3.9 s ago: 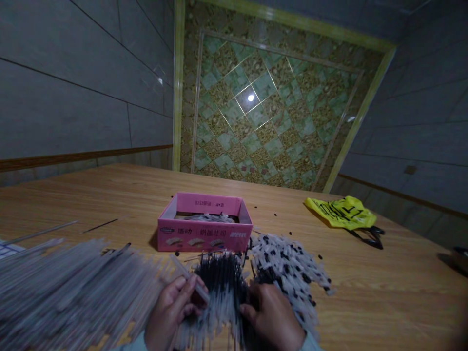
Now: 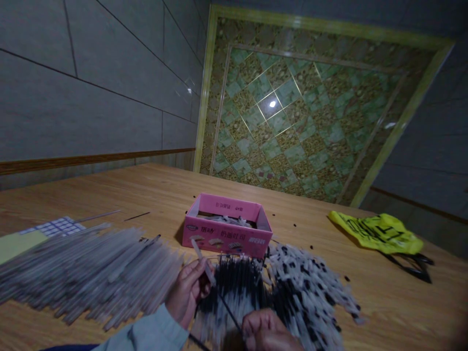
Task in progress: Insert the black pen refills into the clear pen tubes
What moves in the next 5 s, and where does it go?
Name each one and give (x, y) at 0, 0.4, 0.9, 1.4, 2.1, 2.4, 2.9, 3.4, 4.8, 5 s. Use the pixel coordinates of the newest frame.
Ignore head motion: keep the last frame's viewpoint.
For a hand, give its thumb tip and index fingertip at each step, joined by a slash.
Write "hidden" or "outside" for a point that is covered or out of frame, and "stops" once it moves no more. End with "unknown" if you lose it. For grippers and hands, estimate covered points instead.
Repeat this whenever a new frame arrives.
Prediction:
clear pen tube: (203, 261) (221, 283) (210, 275) (211, 274) (217, 281) stops
black pen refill: (231, 315) (238, 305) hidden hidden hidden hidden hidden hidden hidden hidden
left hand: (208, 260)/(210, 270) (230, 284)/(230, 291) (213, 275)/(215, 273) (216, 274)/(217, 275) (226, 281)/(227, 287) (226, 282)/(227, 287) (229, 282)/(227, 288) (229, 284)/(227, 288) (230, 287)/(230, 290) (230, 288)/(230, 290)
right hand: (247, 344)/(252, 350) (244, 309)/(249, 323) (301, 284)/(294, 278) (278, 281)/(275, 280) (238, 312)/(246, 309) (239, 311)/(245, 308) (240, 310)/(244, 310) (241, 307)/(245, 311) (245, 303)/(244, 320) (246, 303)/(244, 320)

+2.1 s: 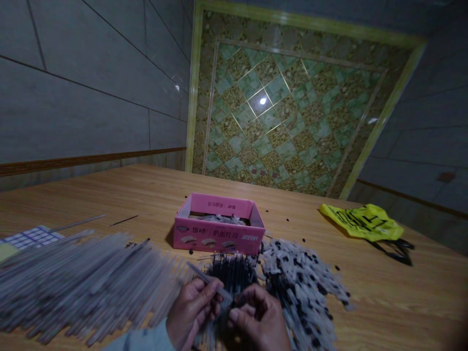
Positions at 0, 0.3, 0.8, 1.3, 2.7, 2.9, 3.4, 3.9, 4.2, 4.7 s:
left hand: (219, 282)/(220, 288) (219, 282)/(220, 287) (221, 282)/(220, 289) (221, 284)/(220, 289) (223, 287)/(223, 290) (222, 288)/(223, 290) (222, 286)/(223, 289) (224, 289)/(225, 294) (226, 290)/(225, 293) (224, 286)/(223, 292)
right hand: (231, 312)/(240, 308) (232, 311)/(239, 307) (234, 309)/(238, 309) (234, 306)/(239, 310) (239, 302)/(238, 319) (239, 302)/(238, 319) (236, 307)/(236, 309) (239, 304)/(240, 327) (237, 305)/(237, 326) (266, 282)/(259, 284)

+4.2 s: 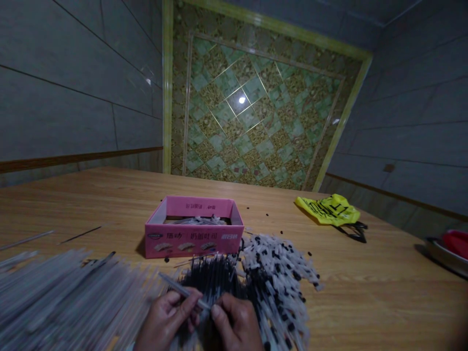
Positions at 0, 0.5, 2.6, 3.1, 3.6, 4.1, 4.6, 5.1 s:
clear pen tube: (186, 292) (185, 292) (219, 316) (228, 323) (225, 311) (221, 219) (206, 220) hidden
left hand: (200, 295)/(201, 299) (198, 291)/(199, 298) (207, 338)/outside unknown
right hand: (213, 309)/(215, 330) (245, 279)/(238, 282) (238, 283)/(237, 292) (236, 289)/(251, 304) (241, 281)/(254, 298) (245, 217)/(242, 215) (224, 229)/(221, 225) outside/(192, 347)

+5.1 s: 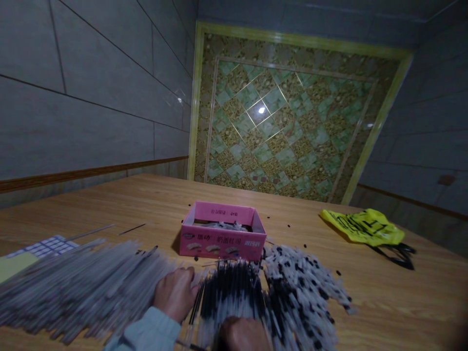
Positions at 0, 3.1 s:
clear pen tube: (196, 280) (212, 283)
left hand: (195, 285)/(192, 282) (214, 275)/(216, 277)

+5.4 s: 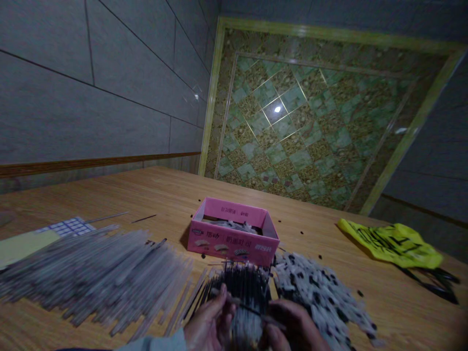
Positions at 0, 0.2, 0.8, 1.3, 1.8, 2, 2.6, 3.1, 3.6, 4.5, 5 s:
clear pen tube: (225, 296) (225, 296) (220, 284) (223, 288) (222, 288) (222, 287) (222, 287) (223, 290) (224, 294) (225, 301) (225, 298)
left hand: (227, 288)/(229, 297) (224, 287)/(227, 293) (216, 283)/(218, 282) (218, 285)/(220, 283) (220, 283)/(221, 283) (220, 283)/(220, 283) (227, 284)/(225, 286) (232, 289)/(228, 290) (234, 289)/(225, 290) (241, 299)/(230, 302) (238, 295)/(229, 300)

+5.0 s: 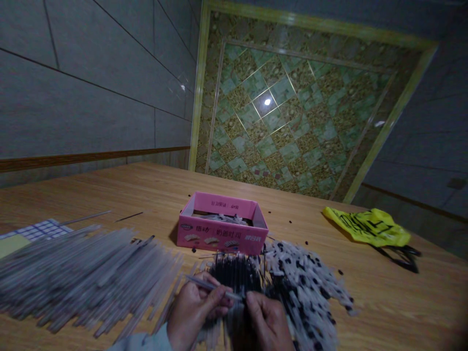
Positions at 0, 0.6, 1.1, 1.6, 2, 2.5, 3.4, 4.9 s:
clear pen tube: (214, 289) (214, 287) (213, 286) (213, 282) (219, 288) (226, 292) (242, 296) (238, 277)
clear pen cap with black end: hidden hidden hidden hidden hidden (283, 276) (263, 283) (264, 278)
left hand: (227, 284)/(219, 290) (227, 284)/(219, 290) (225, 282)/(217, 286) (223, 277)/(215, 282) (222, 277)/(225, 282) (227, 286)/(237, 293) (232, 301)/(239, 310) (212, 271)/(219, 280)
right hand: (248, 296)/(250, 324) (246, 300)/(248, 325) (243, 303)/(243, 307) (281, 281)/(281, 286) (303, 297)/(304, 303) (278, 280)/(278, 278) (265, 281)/(265, 277) (271, 274)/(270, 276)

